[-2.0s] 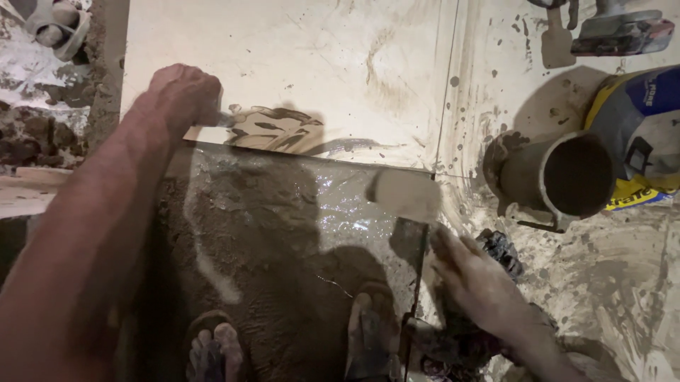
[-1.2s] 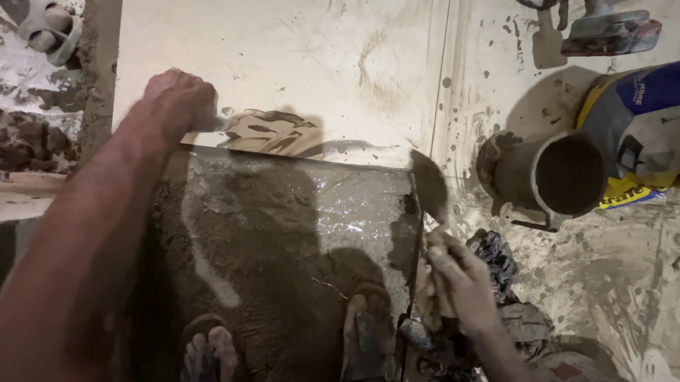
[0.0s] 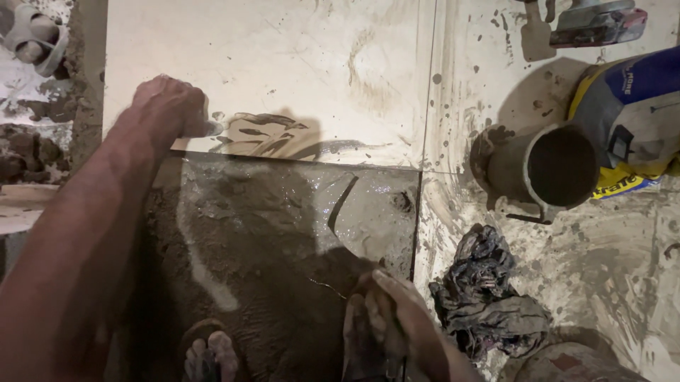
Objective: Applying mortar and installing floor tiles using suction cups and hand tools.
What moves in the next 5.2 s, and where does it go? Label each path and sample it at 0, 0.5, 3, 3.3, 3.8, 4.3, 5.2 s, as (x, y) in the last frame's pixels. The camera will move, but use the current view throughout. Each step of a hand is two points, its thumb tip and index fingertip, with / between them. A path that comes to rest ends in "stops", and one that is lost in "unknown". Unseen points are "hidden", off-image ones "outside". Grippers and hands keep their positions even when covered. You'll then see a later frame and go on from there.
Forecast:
mortar-covered hand trowel: (363, 231) (361, 220) (447, 262) (448, 263) (446, 263) (447, 260) (451, 255)
left hand: (211, 132)/(186, 133) (212, 133)/(186, 133) (130, 124)/(111, 128) (124, 113)/(104, 119) (130, 116)/(109, 119) (136, 116)/(110, 112) (156, 120)/(112, 115)
right hand: (382, 276)/(360, 282) (372, 252)/(356, 262) (437, 322)/(455, 305) (433, 327)/(454, 306) (433, 325)/(427, 310) unknown

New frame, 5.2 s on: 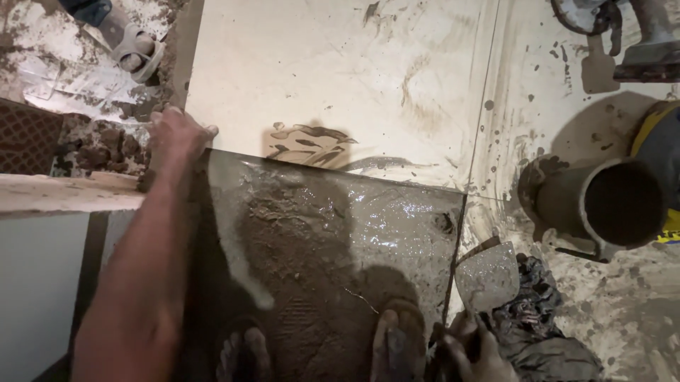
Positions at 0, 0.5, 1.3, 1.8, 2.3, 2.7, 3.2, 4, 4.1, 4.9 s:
mortar-covered hand trowel: (486, 286) (409, 246) (398, 232) (399, 234) (406, 235) (487, 293) (493, 286) stops
large cream floor tile: (340, 76) (340, 76) (340, 76) (340, 76) (340, 76) (340, 76) (340, 76) (349, 66) (353, 58) (356, 28)
left hand: (216, 130)/(181, 124) (234, 123)/(224, 114) (265, 145)/(273, 143) (262, 130)/(270, 131) (250, 138)/(256, 138) (272, 137)/(276, 140) (274, 130)/(287, 134) (273, 135)/(287, 136) (273, 132)/(286, 134) (276, 144)/(283, 153)
right hand: (457, 341)/(480, 327) (424, 317)/(429, 293) (402, 277)/(408, 279) (403, 283)/(408, 277) (404, 281)/(412, 281) (468, 345)/(494, 326) (454, 204)/(420, 196) (447, 184)/(423, 183) (448, 184)/(417, 187) (435, 172)/(412, 175)

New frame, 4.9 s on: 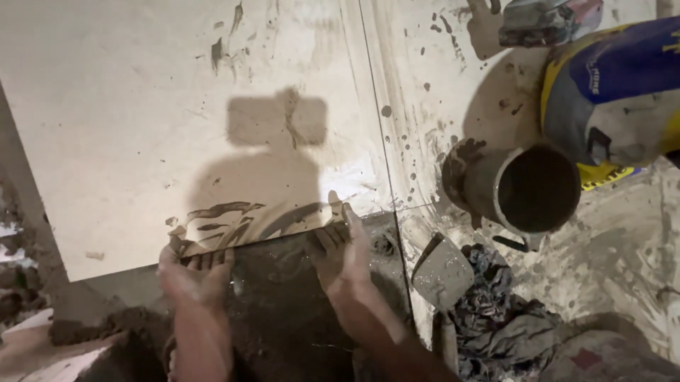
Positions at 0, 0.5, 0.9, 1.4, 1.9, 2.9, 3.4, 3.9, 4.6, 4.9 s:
large cream floor tile: (197, 101) (202, 90) (204, 81) (204, 68) (210, 70) (212, 61) (215, 66) (219, 68) (208, 103) (202, 111)
left hand: (176, 239)/(193, 234) (177, 234)/(199, 227) (178, 223)/(196, 217) (216, 234)/(205, 216) (183, 236)/(200, 219) (187, 224)/(201, 217) (190, 225)/(204, 221) (188, 228)/(199, 223) (185, 239)/(195, 233) (182, 243)/(197, 239)
right hand: (348, 211)/(332, 213) (359, 202)/(339, 216) (356, 217)/(344, 209) (344, 201)/(335, 210) (348, 203)/(336, 207) (354, 227)/(343, 202) (353, 217)/(337, 205) (345, 215)/(333, 209) (366, 227)/(344, 228) (349, 220)/(339, 228)

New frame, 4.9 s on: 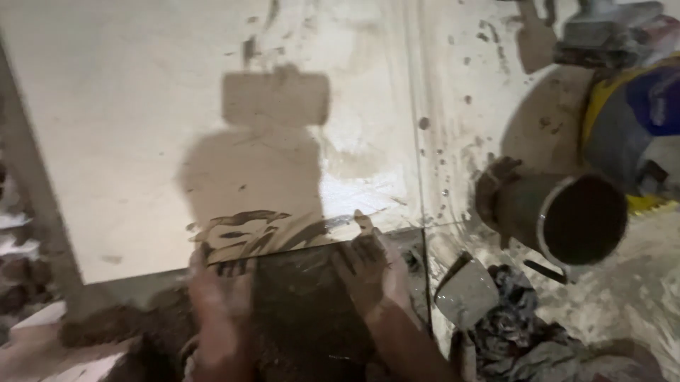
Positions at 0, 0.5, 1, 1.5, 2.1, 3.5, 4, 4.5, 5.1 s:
large cream floor tile: (223, 111) (237, 107) (241, 94) (205, 117) (230, 123) (214, 155) (220, 133) (203, 131) (208, 94)
left hand: (197, 248)/(211, 240) (199, 253)/(206, 239) (214, 246)/(221, 235) (177, 247)/(191, 238) (227, 301)/(230, 295) (176, 266)/(198, 244) (178, 264)/(198, 247) (175, 269)/(193, 249) (181, 267)/(197, 249)
right hand: (375, 234)/(360, 236) (372, 232)/(350, 235) (216, 251)/(204, 243) (190, 269)/(177, 250) (425, 286)/(379, 234) (372, 262)/(364, 247) (384, 245)/(361, 249) (374, 247)/(360, 251) (371, 238)/(364, 237)

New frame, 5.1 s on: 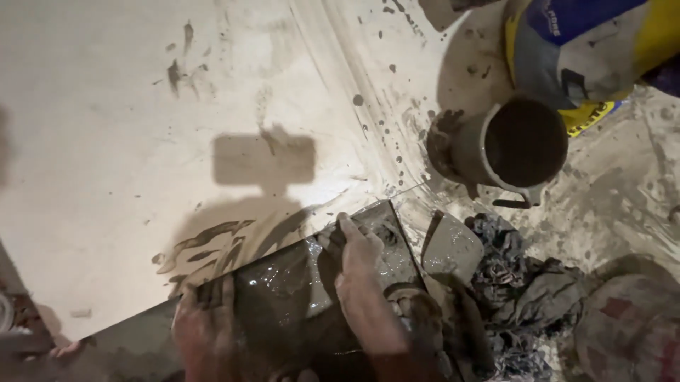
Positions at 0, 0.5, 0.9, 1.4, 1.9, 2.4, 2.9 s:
large cream floor tile: (175, 127) (180, 126) (181, 134) (187, 136) (214, 118) (201, 120) (185, 123)
left hand: (184, 284)/(196, 267) (180, 284)/(192, 275) (181, 284)/(192, 270) (179, 286)/(191, 271) (189, 278)/(199, 270) (180, 287)/(194, 280) (166, 307)/(177, 301)
right hand: (346, 216)/(342, 219) (417, 121)/(424, 120) (359, 88)/(363, 85) (383, 171)/(389, 175) (374, 216)/(368, 236) (381, 197)/(369, 215) (387, 196)/(375, 217)

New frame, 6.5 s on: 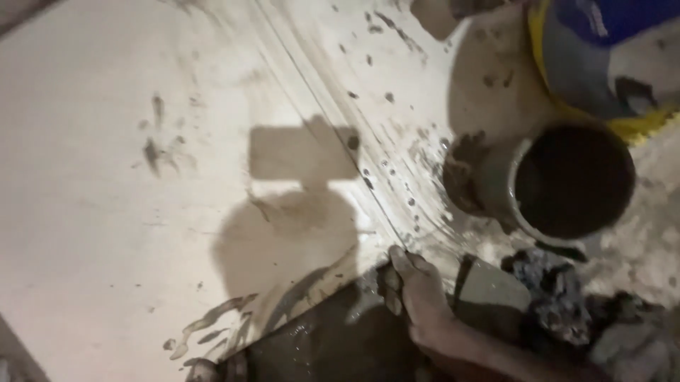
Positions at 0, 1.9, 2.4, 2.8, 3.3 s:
large cream floor tile: (170, 178) hidden hidden (183, 198) (169, 199)
right hand: (395, 249)/(393, 272) (375, 332)/(377, 330) (110, 339)/(90, 235) (186, 287)/(194, 222) (226, 282)/(221, 216)

